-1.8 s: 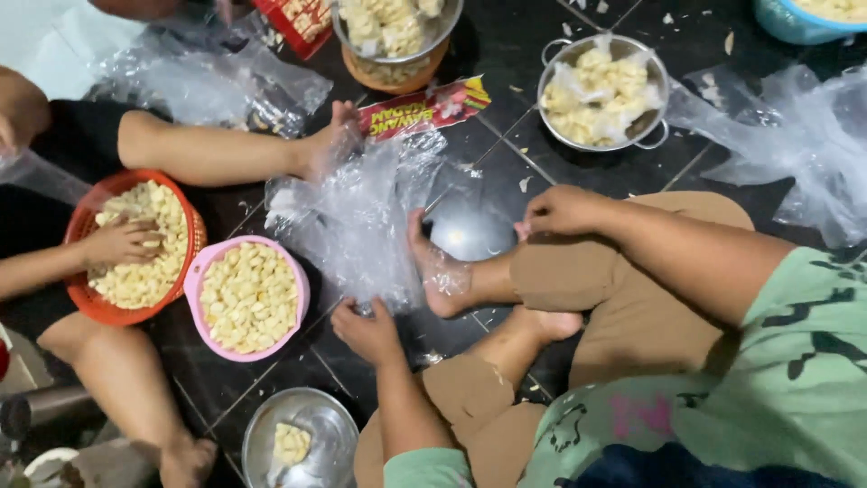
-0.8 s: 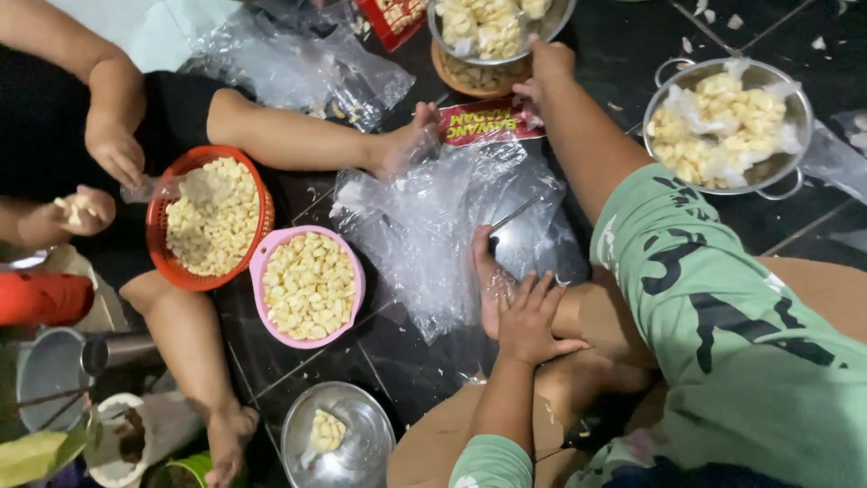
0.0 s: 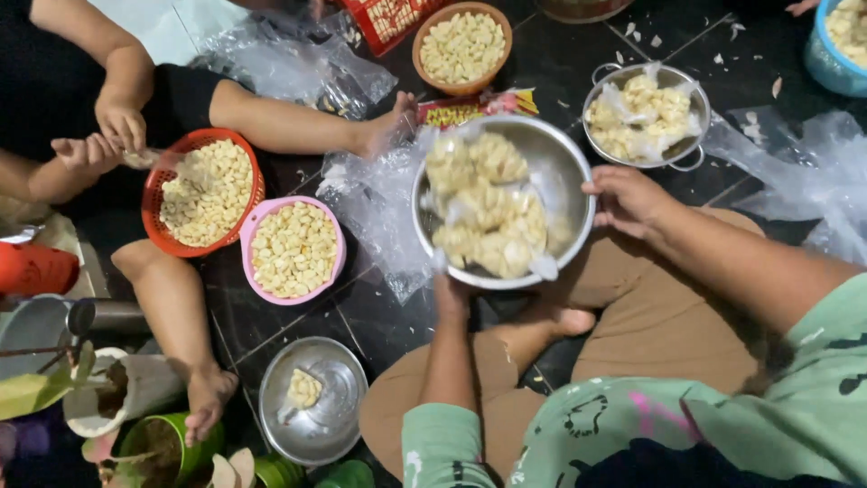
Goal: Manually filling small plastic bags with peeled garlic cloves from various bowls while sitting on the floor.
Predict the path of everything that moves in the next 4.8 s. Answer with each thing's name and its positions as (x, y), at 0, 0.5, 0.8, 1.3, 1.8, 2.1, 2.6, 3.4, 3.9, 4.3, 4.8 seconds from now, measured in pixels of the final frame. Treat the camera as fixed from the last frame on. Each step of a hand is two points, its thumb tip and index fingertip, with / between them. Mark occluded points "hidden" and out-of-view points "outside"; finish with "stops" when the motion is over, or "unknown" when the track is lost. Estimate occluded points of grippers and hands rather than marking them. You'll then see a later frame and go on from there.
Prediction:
perforated steel bowl: (503, 202) (539, 321) (528, 326) (537, 333) (539, 320) stops
small plastic garlic bag: hidden (497, 340) (476, 331) (580, 185) (708, 97) hidden hidden hidden hidden hidden hidden
small plastic garlic bag: hidden hidden hidden (522, 336) (521, 324) (521, 308) (665, 81) hidden hidden hidden hidden
small plastic garlic bag: hidden hidden hidden hidden hidden hidden (578, 317) (555, 322) (536, 312) (601, 279) (690, 46)
small plastic garlic bag: hidden hidden hidden hidden hidden hidden (555, 377) (555, 377) (537, 364) (539, 363) (538, 356)
left hand: (478, 268)/(473, 250) (464, 322)/(454, 293) (425, 347)/(428, 302) (515, 353)/(491, 320) (523, 348)/(507, 321) (518, 337)/(504, 312) (530, 342)/(497, 294) (554, 337)/(528, 300) (548, 364)/(518, 317) (546, 361)/(515, 308) (543, 358)/(529, 313)
right hand: (583, 176)/(590, 179) (521, 351)/(492, 297) (494, 349)/(462, 310) (564, 229)/(560, 160) (597, 177)/(605, 120) (551, 331)/(514, 270) (682, 86)/(695, 46) (553, 343)/(536, 284) (552, 350)/(522, 322) (594, 269)/(578, 258) (717, 23)/(714, 29)

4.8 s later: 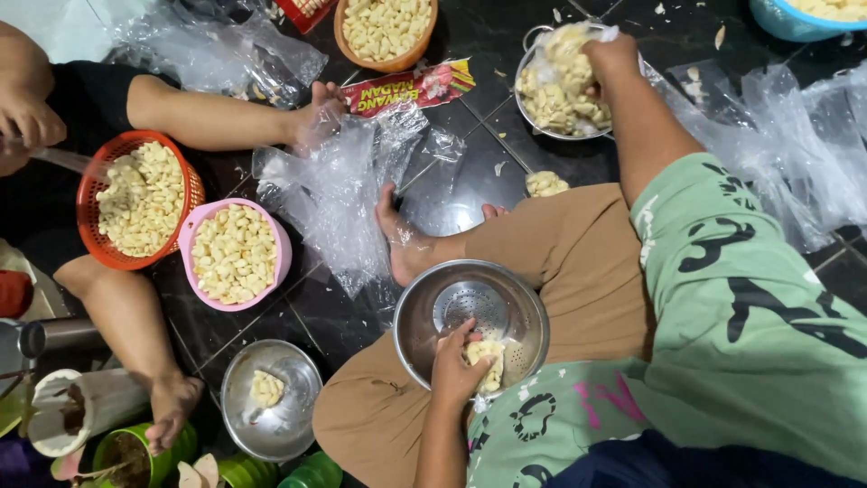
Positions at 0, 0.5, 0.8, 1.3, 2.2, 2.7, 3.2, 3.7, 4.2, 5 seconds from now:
small plastic garlic bag: (546, 184) (535, 182) (504, 173) (550, 78) hidden hidden hidden hidden hidden hidden
small plastic garlic bag: (484, 362) (483, 353) (487, 355) (465, 342) (505, 372) (513, 355) (502, 360) (494, 350) (476, 340) (492, 322)
left hand: (489, 364)/(471, 322) (496, 375)/(480, 326) (486, 375)/(486, 337) (458, 353)/(454, 325) (472, 351)/(473, 343) (509, 359)/(509, 335) (481, 339)/(483, 336) (486, 342)/(481, 341) (444, 342)/(445, 333) (394, 356)/(384, 361)
right hand: (591, 32)/(592, 36) (520, 169)/(513, 146) (529, 193)/(512, 184) (564, 109)/(561, 69) (472, 362)/(474, 359) (497, 320)/(508, 322) (501, 346)/(498, 329) (496, 310)/(501, 312) (486, 338)/(464, 293) (499, 306)/(493, 294)

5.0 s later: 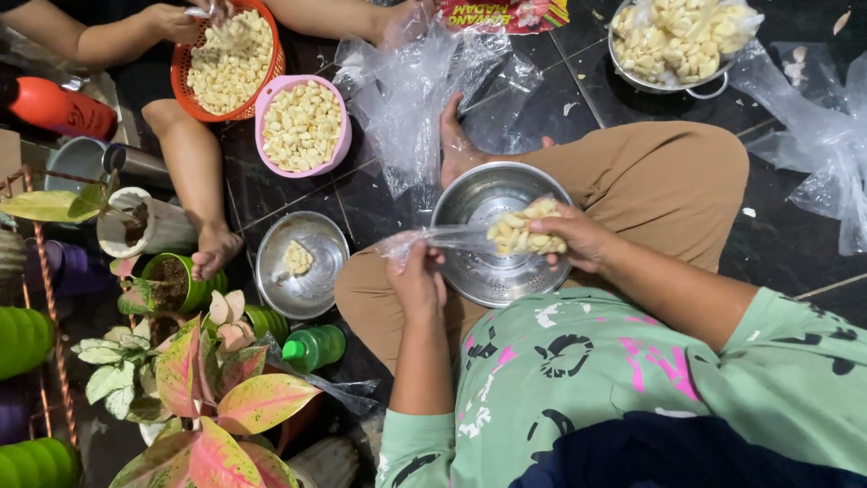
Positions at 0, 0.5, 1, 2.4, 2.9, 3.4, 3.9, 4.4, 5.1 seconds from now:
perforated steel bowl: (503, 235) (503, 237) (493, 230) (487, 237) (491, 238) (479, 225) stops
small plastic garlic bag: (523, 230) (567, 211) (521, 240) (505, 252) (479, 113) (465, 55) hidden hidden hidden
small plastic garlic bag: hidden hidden hidden hidden hidden outside (659, 0) (502, 93) (497, 220)
left hand: (425, 238)/(416, 239) (441, 257)/(422, 226) (477, 254)/(456, 228) (475, 244)/(476, 242) (425, 250)/(433, 234) (406, 259)/(412, 247) (410, 262)/(411, 249) (422, 243)/(417, 231) (423, 249)/(405, 235)
right hand: (534, 222)/(531, 215) (556, 234)/(560, 195) (526, 269)/(514, 226) (502, 243)/(501, 235) (512, 110)/(512, 103) (508, 33)/(504, 25) (659, 32)/outside (529, 102)/(524, 73) (517, 231)/(499, 201)

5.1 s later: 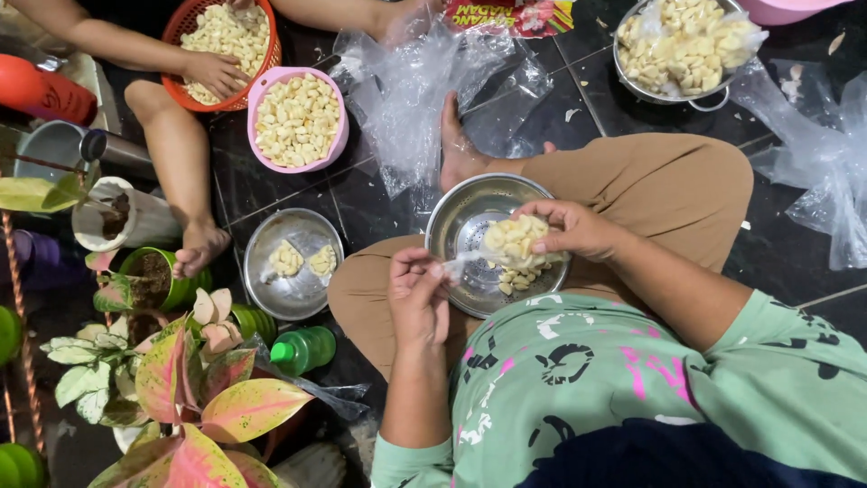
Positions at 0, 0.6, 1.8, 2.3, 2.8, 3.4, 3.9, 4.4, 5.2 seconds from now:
small plastic garlic bag: (516, 240) (511, 251) (535, 236) (495, 255) (502, 267) (499, 208) (451, 38) (396, 100) (384, 91)
left hand: (436, 266)/(418, 251) (483, 253)/(478, 229) (477, 264)/(450, 233) (498, 268)/(485, 233) (487, 257)/(488, 254) (415, 245)/(414, 228) (415, 250)/(412, 242) (415, 245)/(412, 239) (419, 235)/(419, 239)
right hand: (534, 250)/(514, 217) (525, 257)/(510, 230) (565, 249)/(529, 210) (514, 262)/(513, 236) (519, 245)/(524, 245) (512, 189)/(505, 189) (474, 23)/(470, 25) (468, 126)/(450, 97) (433, 91)/(417, 68)

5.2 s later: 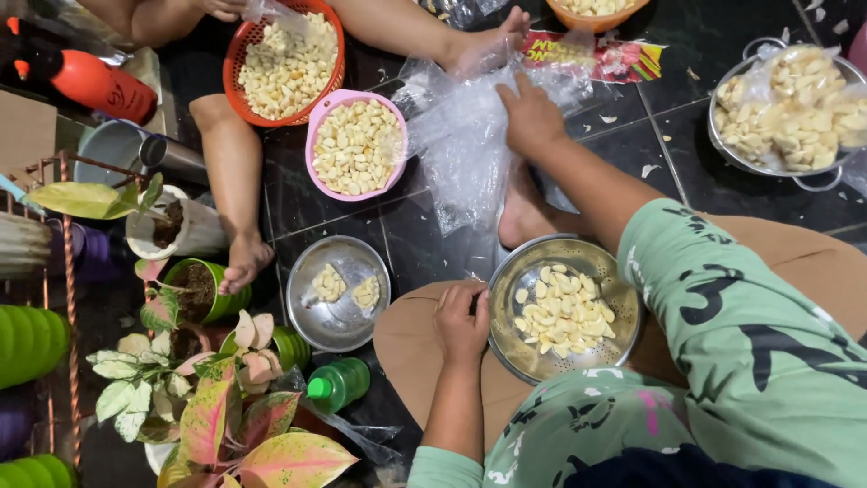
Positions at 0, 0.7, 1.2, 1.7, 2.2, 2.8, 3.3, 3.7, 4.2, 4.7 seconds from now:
perforated steel bowl: (564, 310) (564, 310) (548, 303) (556, 306) (555, 303) (565, 308) stops
small plastic garlic bag: hidden hidden hidden outside (851, 89) (576, 251) (562, 348) (545, 333) (567, 340) (563, 348)
pile of empty clear plastic bags: (467, 146) (469, 134) (471, 125) stops
left hand: (487, 287)/(486, 290) (493, 287)/(486, 289) (476, 293)/(473, 277) (486, 299)/(484, 279) (489, 304)/(481, 282) (544, 313)/(509, 268) (572, 349)/(550, 312) (553, 349)/(529, 308) (573, 360)/(540, 315) (570, 364)/(527, 319)
right hand: (508, 121)/(494, 95) (482, 147)/(475, 144) (588, 133)/(570, 125) (851, 89)/outside (838, 108)/(855, 111) (617, 242)/(611, 231) (597, 302)/(587, 298) (678, 273)/(606, 237) (618, 257)/(608, 262) (571, 325)/(567, 324)

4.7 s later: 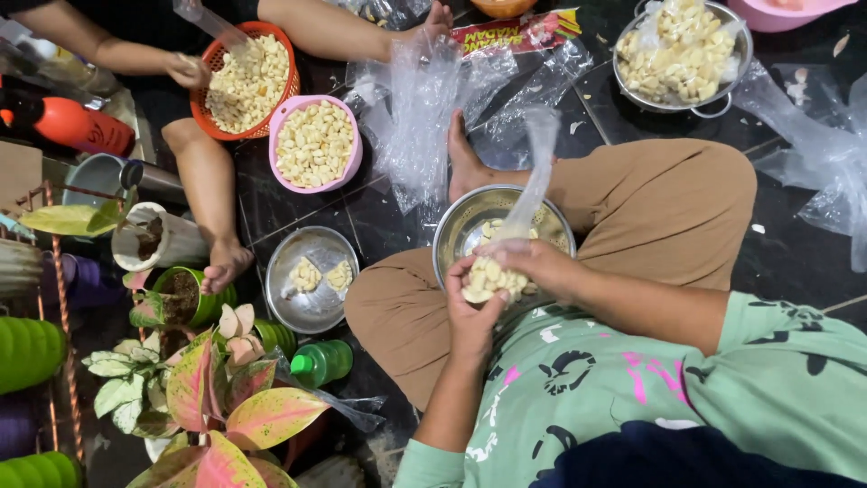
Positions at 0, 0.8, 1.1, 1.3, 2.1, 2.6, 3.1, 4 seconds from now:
small plastic garlic bag: (494, 277) (417, 269) (482, 258) (489, 257) (501, 262) (510, 239) (412, 110) hidden
left hand: (503, 289)/(464, 259) (428, 285)/(390, 248) (492, 278)/(466, 222) (505, 278)/(471, 224) (474, 255)/(471, 254) (433, 253)/(426, 245) (394, 259)/(390, 257) (396, 261)/(390, 263)
right hand: (495, 251)/(496, 255) (563, 181)/(551, 183) (506, 268)/(490, 220) (508, 255)/(495, 229) (518, 234)/(512, 231) (501, 231)/(502, 237) (437, 101)/(421, 72) (652, 80)/(678, 49)

